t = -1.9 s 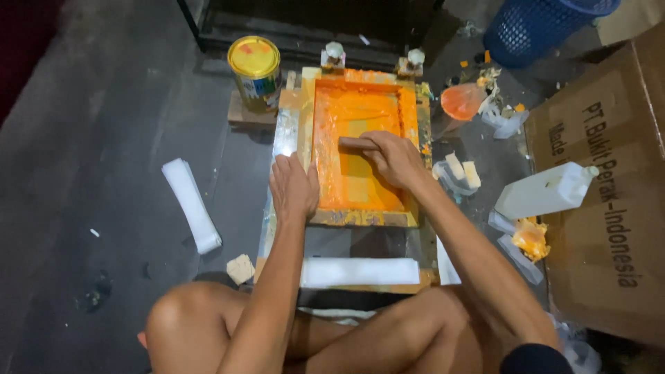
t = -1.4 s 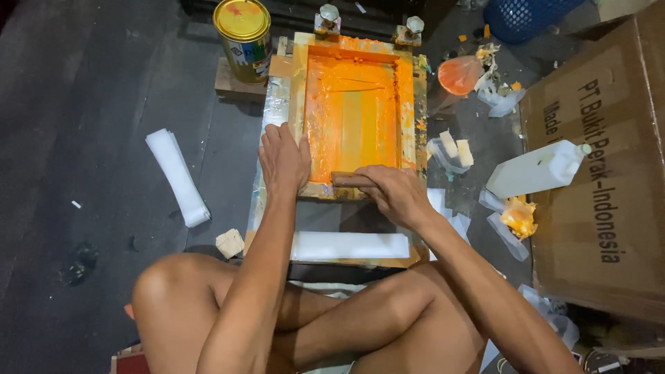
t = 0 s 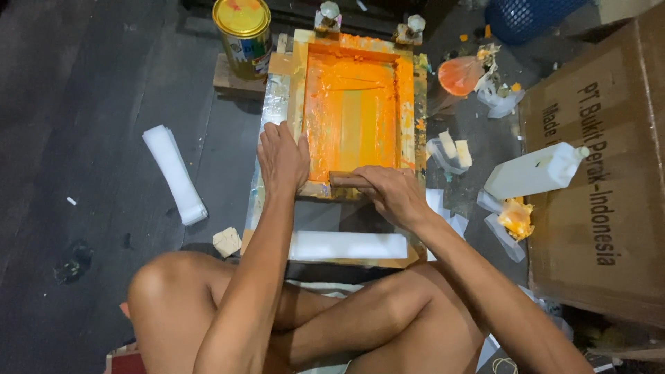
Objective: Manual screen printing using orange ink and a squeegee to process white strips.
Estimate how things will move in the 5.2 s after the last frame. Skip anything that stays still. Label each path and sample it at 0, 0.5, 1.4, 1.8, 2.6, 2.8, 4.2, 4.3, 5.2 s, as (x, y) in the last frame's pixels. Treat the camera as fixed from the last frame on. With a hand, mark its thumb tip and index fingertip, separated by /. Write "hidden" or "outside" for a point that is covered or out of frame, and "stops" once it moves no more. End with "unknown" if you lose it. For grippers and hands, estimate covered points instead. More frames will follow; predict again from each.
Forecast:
wooden squeegee: (356, 182) (356, 109) (358, 179) (358, 101) (357, 180) (360, 155) (359, 115) (357, 103) (358, 184)
right hand: (361, 183)/(356, 179) (359, 112)/(350, 102) (363, 182)/(351, 175) (360, 103)/(353, 95) (365, 184)/(355, 178) (363, 161)/(351, 155) (367, 120)/(354, 108) (365, 104)/(352, 92) (366, 182)/(356, 179)

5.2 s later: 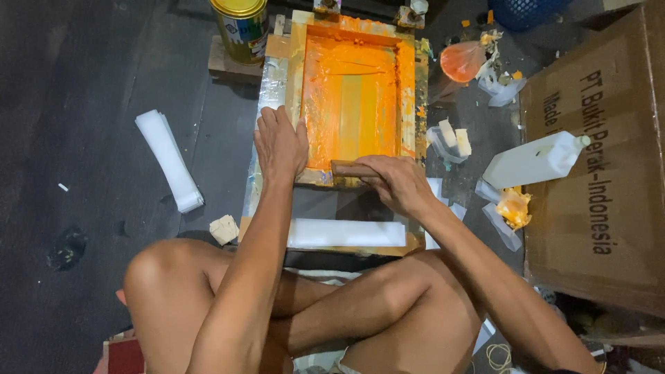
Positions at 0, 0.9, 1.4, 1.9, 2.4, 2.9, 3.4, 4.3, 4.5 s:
wooden squeegee: (357, 171) (351, 157) (353, 172) (355, 89) (354, 171) (358, 131) (351, 124) (358, 100) (355, 80)
right hand: (366, 169)/(356, 166) (359, 161)/(346, 154) (365, 175)/(350, 169) (361, 94)/(354, 82) (366, 172)/(355, 164) (377, 138)/(354, 126) (361, 130)/(347, 119) (376, 107)/(357, 91) (362, 90)/(350, 77)

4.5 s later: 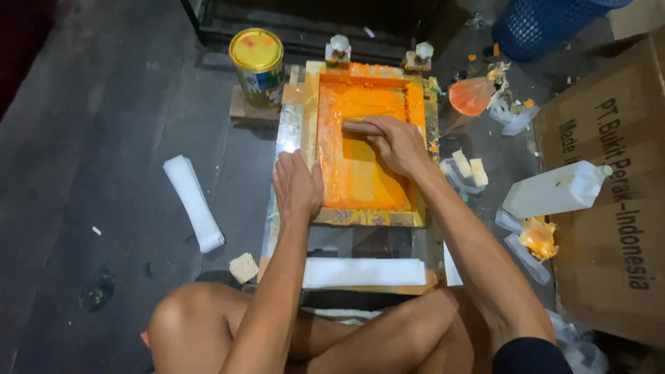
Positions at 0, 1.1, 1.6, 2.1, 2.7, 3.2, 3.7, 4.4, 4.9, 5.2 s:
wooden squeegee: (368, 131) (413, 174) (418, 181) stops
wooden printing screen with orange ink: (364, 143) (364, 143) (364, 143) (365, 151) (376, 118) (376, 113) (362, 142) stops
translucent white strip: hidden hidden hidden hidden (366, 196) (361, 198) (405, 265) (186, 231) (189, 204) (190, 200)
left hand: (319, 164)/(302, 156) (317, 163)/(300, 155) (318, 162)/(300, 154) (326, 231)/(302, 196) (319, 165)/(289, 133) (319, 158)/(290, 131) (317, 224)/(298, 190) (181, 213)/(226, 213) (195, 207)/(197, 207) (197, 207)/(201, 208)
right hand: (374, 134)/(362, 123) (418, 180)/(414, 186) (424, 187)/(430, 192) (434, 209)/(431, 208) (360, 251)/(362, 246) (363, 249)/(356, 239) (446, 229)/(430, 233) (231, 226)/(217, 232) (207, 220)/(213, 207) (214, 210)/(213, 202)

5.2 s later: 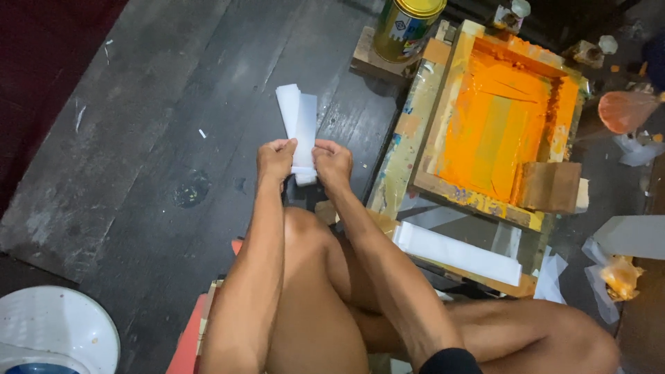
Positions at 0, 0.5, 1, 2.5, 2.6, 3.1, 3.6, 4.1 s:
translucent white strip: hidden hidden hidden hidden hidden (447, 250) (477, 246) (487, 252)
left hand: (296, 142)/(297, 144) (288, 147)/(290, 153) (293, 152)/(294, 157) (354, 158)/(357, 148) (391, 192)/(396, 187) (421, 237)/(422, 232) (426, 216)/(428, 214) (468, 266)/(473, 239)
right hand: (315, 150)/(315, 142) (316, 155)/(313, 150) (312, 161)/(310, 153) (421, 204)/(416, 189) (460, 230)/(456, 217) (455, 257)/(455, 241) (537, 275)/(532, 263) (550, 271)/(538, 255)

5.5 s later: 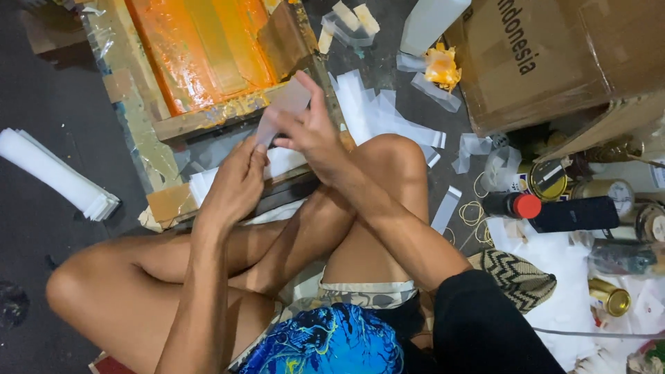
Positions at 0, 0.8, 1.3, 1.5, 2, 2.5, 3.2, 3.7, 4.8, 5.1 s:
wooden squeegee: (285, 39) (285, 39) (285, 39) (285, 39) (285, 39) (285, 39) (285, 39) (280, 41) (227, 82) (229, 87)
wooden printing screen with orange ink: (208, 44) (208, 44) (191, 8) outside outside outside (190, 18) (202, 18) stops
translucent white strip: (281, 112) (274, 127) (293, 171) (250, 110) (216, 60) (214, 62) hidden hidden hidden hidden
left hand: (259, 146)/(271, 156) (250, 155)/(251, 152) (176, 127)/(139, 110) (123, 66)/(72, 46) (89, 32)/(45, 14) (90, 32)/(45, 11) (186, 138)/(158, 128) (169, 75)/(141, 75) (156, 62)/(133, 61) (156, 62)/(133, 61)
right hand: (270, 113)/(299, 72) (272, 113)/(272, 102) (269, 143)/(262, 149) (233, 84)/(255, 78) (243, 131)/(238, 104) (241, 144)/(236, 117) (261, 134)/(241, 126) (280, 53)/(308, 13) (233, 78)/(234, 87) (234, 86)/(232, 97)

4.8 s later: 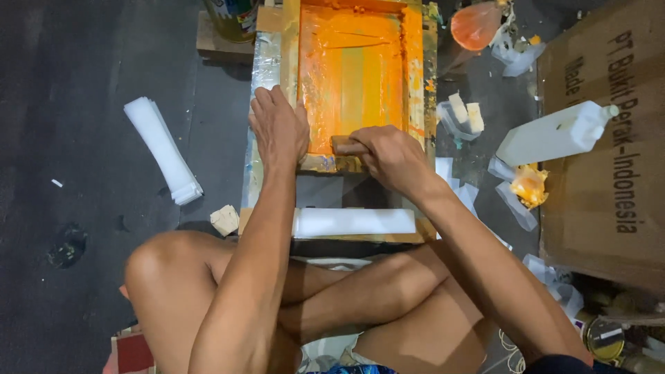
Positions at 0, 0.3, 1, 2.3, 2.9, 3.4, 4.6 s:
wooden squeegee: (359, 146) (355, 153) (353, 72) (357, 103) (355, 128) (357, 72) (355, 69)
right hand: (364, 145)/(361, 152) (362, 151)/(357, 160) (359, 92)/(357, 94) (358, 122)/(359, 127) (360, 147)/(344, 148) (356, 91)/(348, 91) (355, 91)/(351, 88)

